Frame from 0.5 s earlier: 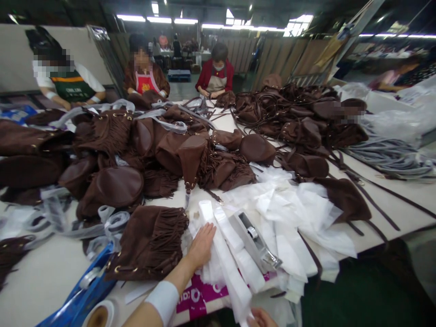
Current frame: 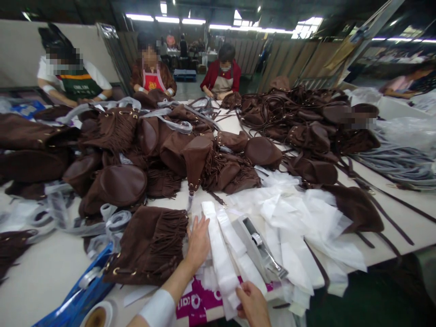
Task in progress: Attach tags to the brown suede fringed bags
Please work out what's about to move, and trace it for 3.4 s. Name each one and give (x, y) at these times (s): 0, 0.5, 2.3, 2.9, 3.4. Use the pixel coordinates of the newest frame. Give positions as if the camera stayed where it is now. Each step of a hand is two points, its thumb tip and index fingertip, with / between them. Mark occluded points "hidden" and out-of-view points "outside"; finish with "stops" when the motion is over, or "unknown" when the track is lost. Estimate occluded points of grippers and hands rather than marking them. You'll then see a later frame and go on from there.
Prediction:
white translucent paper strip: (221, 254) (219, 247) (201, 295) outside outside
left hand: (201, 241)/(209, 221) (198, 264)/(200, 244) (188, 326)/(188, 326) outside outside
right hand: (235, 283)/(239, 291) (232, 280)/(232, 285) (197, 260)/(197, 259) outside outside

